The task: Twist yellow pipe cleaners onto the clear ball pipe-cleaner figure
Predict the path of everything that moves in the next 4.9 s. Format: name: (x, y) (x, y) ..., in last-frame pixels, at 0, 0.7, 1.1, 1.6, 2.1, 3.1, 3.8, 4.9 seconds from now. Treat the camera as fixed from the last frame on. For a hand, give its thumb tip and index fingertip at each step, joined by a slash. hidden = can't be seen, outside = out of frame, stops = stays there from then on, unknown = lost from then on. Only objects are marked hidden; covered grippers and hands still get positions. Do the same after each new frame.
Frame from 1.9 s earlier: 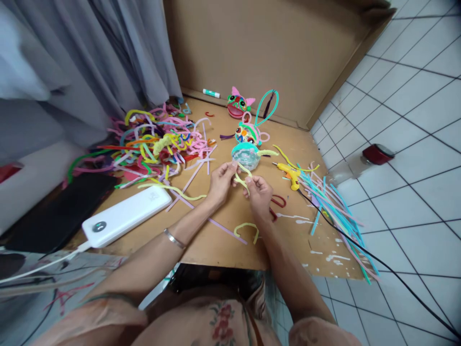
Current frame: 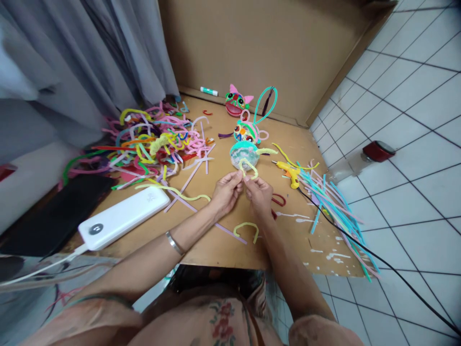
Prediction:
yellow pipe cleaner bent into a loop: (249, 169) (249, 168) (244, 167) (251, 164) (247, 163) (239, 159) (243, 186) (245, 166)
left hand: (245, 172)/(243, 177) (250, 178)/(246, 178) (247, 173)/(241, 177) (246, 172)/(247, 176) (246, 173)/(243, 173) (239, 168)/(235, 173) (240, 188)/(237, 194) (244, 174)/(240, 177)

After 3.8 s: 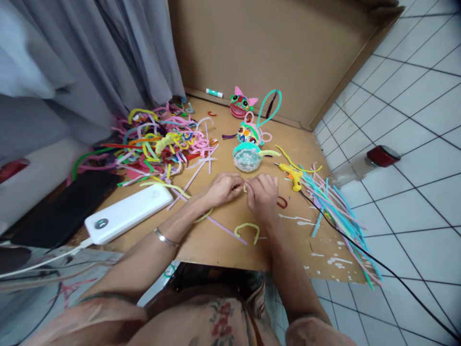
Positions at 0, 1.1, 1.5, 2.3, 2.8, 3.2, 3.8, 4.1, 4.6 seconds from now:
yellow pipe cleaner bent into a loop: (245, 186) (247, 167) (250, 167) (251, 169) (242, 164) (242, 164) (242, 167) (251, 191) (257, 186)
left hand: (242, 188)/(239, 194) (246, 175)/(242, 178) (250, 178)/(246, 179) (251, 178)/(248, 179) (242, 168)/(239, 176) (241, 168)/(238, 177) (241, 173)/(237, 177) (247, 193)/(245, 198) (253, 191)/(249, 193)
right hand: (247, 182)/(244, 187) (245, 179)/(244, 178) (249, 178)/(249, 181) (249, 178)/(248, 182) (250, 179)/(246, 184) (246, 181)/(244, 181) (235, 190)/(230, 191) (252, 181)/(252, 185) (253, 180)/(253, 188)

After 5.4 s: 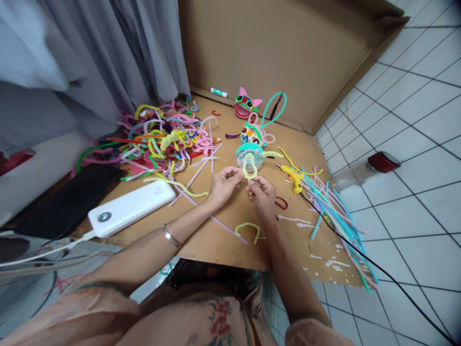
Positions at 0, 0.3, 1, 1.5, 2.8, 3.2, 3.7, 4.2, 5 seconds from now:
yellow pipe cleaner bent into a loop: (250, 166) (252, 167) (248, 169) (248, 164) (257, 188) (257, 181) (258, 185) (257, 185) (244, 160)
left hand: (249, 173)/(243, 177) (250, 175)/(246, 181) (248, 173)/(242, 183) (250, 174)/(245, 180) (259, 193)/(246, 202) (256, 186)/(246, 195) (257, 191)/(245, 199) (257, 190)/(246, 198) (245, 168)/(237, 178)
right hand: (248, 180)/(247, 181) (250, 178)/(250, 185) (247, 180)/(247, 187) (251, 177)/(252, 191) (266, 174)/(266, 181) (277, 171)/(265, 175) (268, 174)/(266, 180) (266, 174)/(263, 180) (243, 183)/(240, 180)

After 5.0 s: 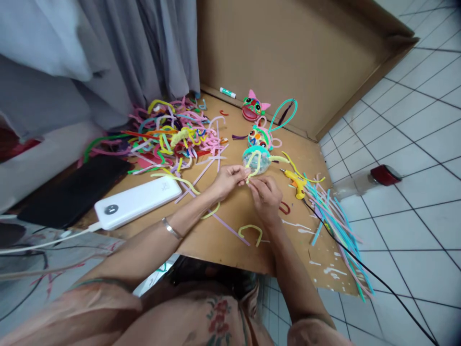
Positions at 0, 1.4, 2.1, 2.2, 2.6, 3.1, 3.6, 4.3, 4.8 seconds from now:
yellow pipe cleaner bent into a loop: (254, 163) (259, 168) (260, 169) (260, 168) (256, 160) (240, 145) (255, 161) (258, 167) (258, 165)
long wavy yellow pipe cleaner: (198, 192) (198, 192) (198, 192) (198, 192) (198, 192) (193, 187) (252, 186) stops
left hand: (255, 171)/(245, 181) (257, 180)/(254, 188) (258, 182)/(253, 188) (259, 182)/(254, 188) (255, 172)/(249, 178) (241, 155)/(236, 165) (254, 172)/(247, 179) (257, 177)/(250, 184) (256, 175)/(250, 181)
right hand: (251, 185)/(247, 183) (255, 182)/(253, 183) (256, 181)/(255, 185) (257, 181)/(255, 183) (259, 180)/(252, 180) (211, 207)/(210, 211) (263, 179)/(262, 179) (258, 181)/(255, 180) (257, 181)/(255, 179)

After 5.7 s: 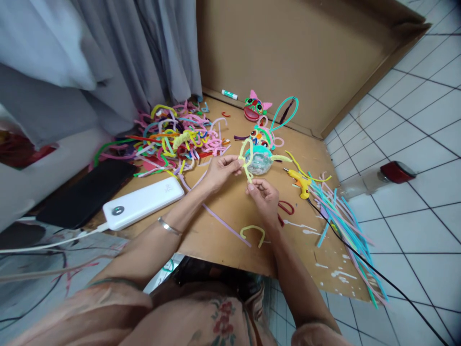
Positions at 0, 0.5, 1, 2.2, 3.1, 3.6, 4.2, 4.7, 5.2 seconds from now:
yellow pipe cleaner bent into a loop: (246, 152) (238, 147) (257, 192) (258, 167) (260, 170) (264, 167) (259, 163) (255, 186) (269, 190)
long wavy yellow pipe cleaner: (249, 176) (241, 176) (257, 199) (262, 186) (263, 192) (265, 188) (255, 184) (253, 189) (260, 192)
left hand: (248, 162)/(243, 169) (241, 155)/(236, 165) (252, 196)/(250, 201) (260, 179)/(250, 179) (259, 179)/(251, 186) (260, 179)/(255, 180) (256, 170)/(248, 177) (249, 187)/(244, 192) (262, 194)/(256, 195)
right hand: (250, 185)/(248, 186) (245, 189)/(240, 185) (267, 180)/(262, 182) (253, 182)/(251, 180) (254, 184)/(253, 193) (260, 182)/(255, 184) (254, 186)/(247, 183) (261, 183)/(259, 184) (267, 184)/(265, 184)

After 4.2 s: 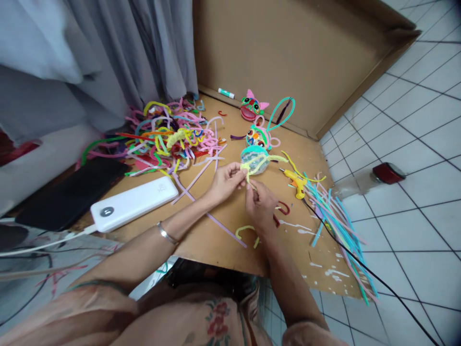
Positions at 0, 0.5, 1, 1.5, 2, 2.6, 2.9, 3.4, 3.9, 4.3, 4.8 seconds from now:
yellow pipe cleaner bent into a loop: (255, 163) (251, 186) (265, 191) (261, 172) (261, 174) (258, 176) (257, 176) (254, 171) (257, 168) (250, 162) (247, 183)
long wavy yellow pipe cleaner: (251, 185) (249, 189) (256, 192) (256, 181) (261, 187) (263, 193) (263, 193) (261, 192) (263, 190) (256, 183) (249, 186)
left hand: (252, 171)/(245, 177) (245, 188)/(240, 192) (258, 195)/(252, 196) (256, 180)/(250, 183) (255, 179)/(252, 175) (256, 179)/(249, 185) (256, 179)/(251, 184) (255, 178)/(245, 184) (256, 179)/(248, 182) (250, 170)/(243, 176) (243, 187)/(237, 190)
right hand: (250, 186)/(243, 184) (257, 183)/(255, 184) (264, 184)/(261, 184) (253, 182)/(253, 182) (252, 183)/(252, 188) (250, 184)/(251, 191) (251, 183)/(251, 189) (252, 184)/(249, 188) (256, 182)/(253, 188) (255, 184)/(252, 182) (257, 183)/(256, 185)

